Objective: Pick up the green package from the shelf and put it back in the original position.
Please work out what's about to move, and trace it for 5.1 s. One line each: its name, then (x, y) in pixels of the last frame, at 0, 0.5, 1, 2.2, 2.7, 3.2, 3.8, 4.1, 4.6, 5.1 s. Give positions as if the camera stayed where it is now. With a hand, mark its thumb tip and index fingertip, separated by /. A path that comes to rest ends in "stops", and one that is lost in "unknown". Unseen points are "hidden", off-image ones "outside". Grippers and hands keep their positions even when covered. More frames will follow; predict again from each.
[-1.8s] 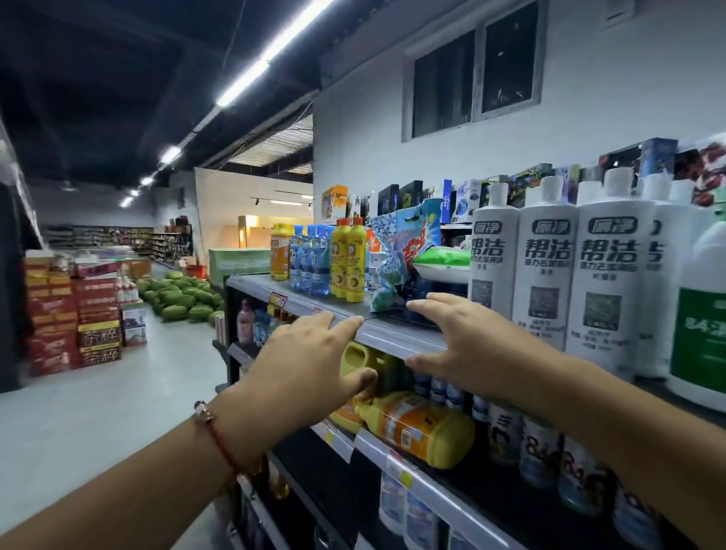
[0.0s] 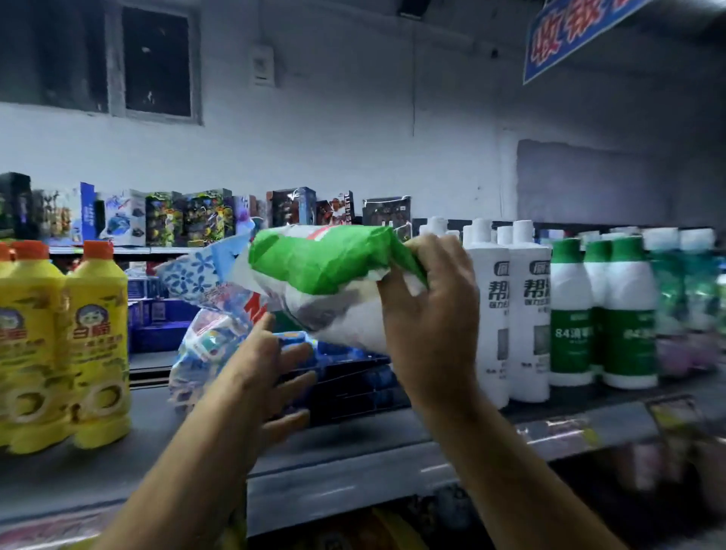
green and white floral soap powder bag: (329, 284) (597, 542) outside hidden hidden hidden outside outside outside outside

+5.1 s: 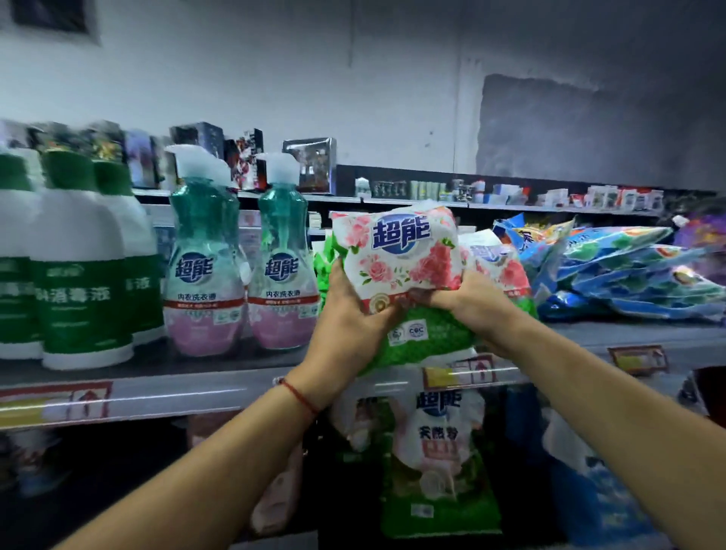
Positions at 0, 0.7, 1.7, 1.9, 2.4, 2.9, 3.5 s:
left hand: (412, 301)/(366, 259) (408, 293)/(360, 269) (259, 391)/(242, 326) (76, 400)/(74, 322) unknown
right hand: (410, 295)/(412, 289) (409, 293)/(436, 266) (308, 376)/(320, 301) (155, 395)/(191, 296) outside outside outside

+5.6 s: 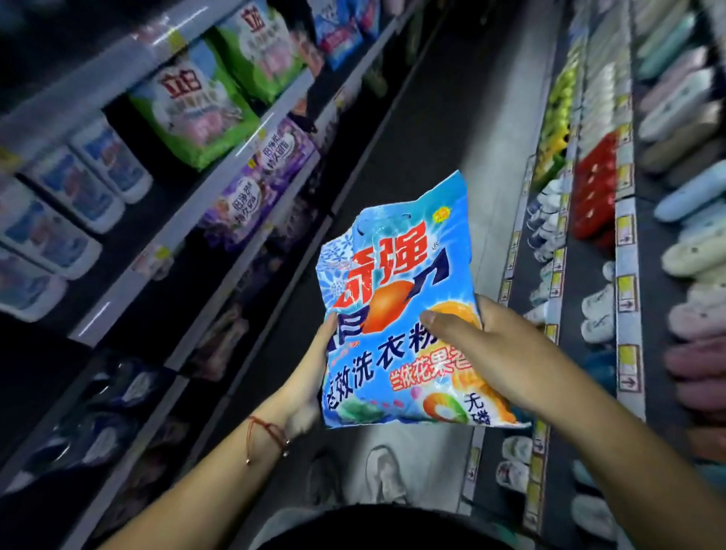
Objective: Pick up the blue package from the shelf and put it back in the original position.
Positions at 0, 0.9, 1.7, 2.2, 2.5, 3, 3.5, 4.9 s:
blue laundry powder bag: (403, 315) (515, 236) (500, 69) outside outside outside outside outside
left hand: (341, 313)/(376, 338) (499, 209)/(503, 218) (472, 54)/(472, 69) outside outside outside outside outside
right hand: (423, 308)/(418, 315) (563, 253)/(542, 261) (527, 82)/(523, 87) (541, 2)/(537, 10) outside outside outside outside

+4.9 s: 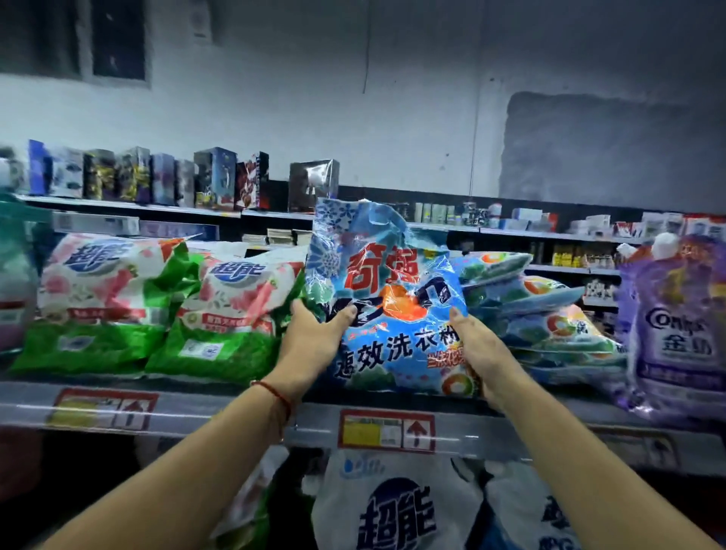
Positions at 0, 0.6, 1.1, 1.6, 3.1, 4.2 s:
left hand: (359, 296)/(305, 294) (357, 304)/(309, 295) (303, 385)/(297, 327) outside outside outside
right hand: (449, 297)/(438, 312) (450, 308)/(439, 327) (383, 392)/(401, 329) outside outside outside

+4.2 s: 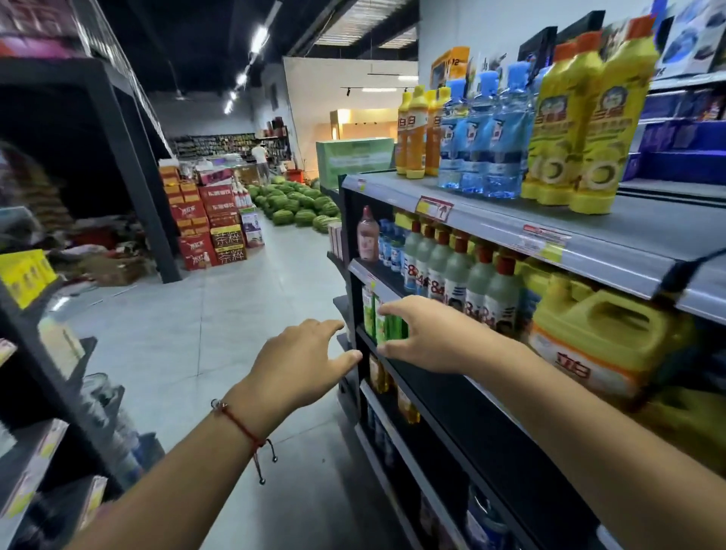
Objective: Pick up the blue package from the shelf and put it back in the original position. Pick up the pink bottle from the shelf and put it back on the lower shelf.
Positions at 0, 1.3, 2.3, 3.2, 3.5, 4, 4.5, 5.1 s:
pink bottle with pink cap: (368, 236) (368, 236) (352, 226) (285, 286) (280, 300) (279, 310) (280, 337) (276, 462)
left hand: (362, 347)/(344, 317) (324, 242)/(326, 234) (347, 233)/(350, 225) (300, 274)/(293, 279) (296, 286)/(295, 302) (266, 306)/(290, 296) (259, 335)/(293, 319) (248, 452)/(313, 447)
right hand: (373, 343)/(374, 301) (331, 244)/(344, 229) (340, 224)/(349, 221) (278, 274)/(287, 281) (276, 291)/(280, 292) (291, 320)/(277, 309) (294, 356)/(288, 341) (274, 501)/(293, 484)

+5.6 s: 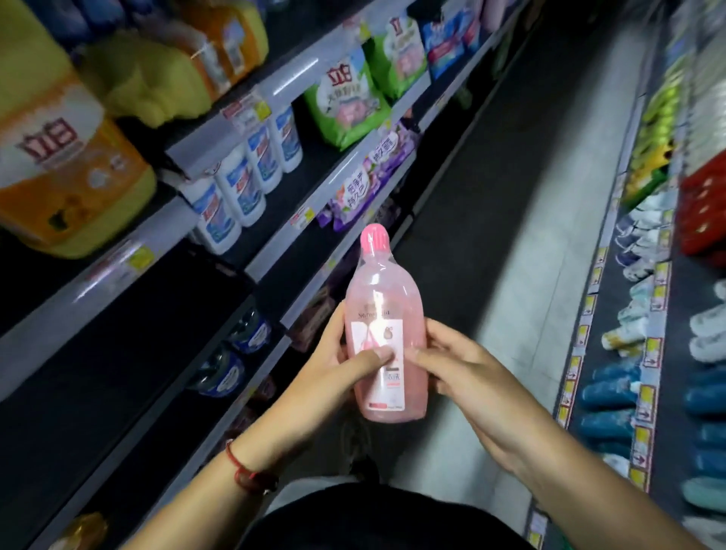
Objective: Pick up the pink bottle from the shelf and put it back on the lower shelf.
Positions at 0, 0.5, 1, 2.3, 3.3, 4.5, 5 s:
pink bottle with pink cap: (385, 329) (458, 123) outside outside outside hidden hidden
left hand: (389, 355)/(382, 305) (453, 176)/(440, 119) (502, 45)/outside outside outside (378, 266)/(305, 294) (58, 527)/outside
right hand: (409, 350)/(391, 321) (469, 166)/(472, 141) (490, 47)/(482, 41) outside outside (381, 222)/(302, 204) (51, 494)/outside

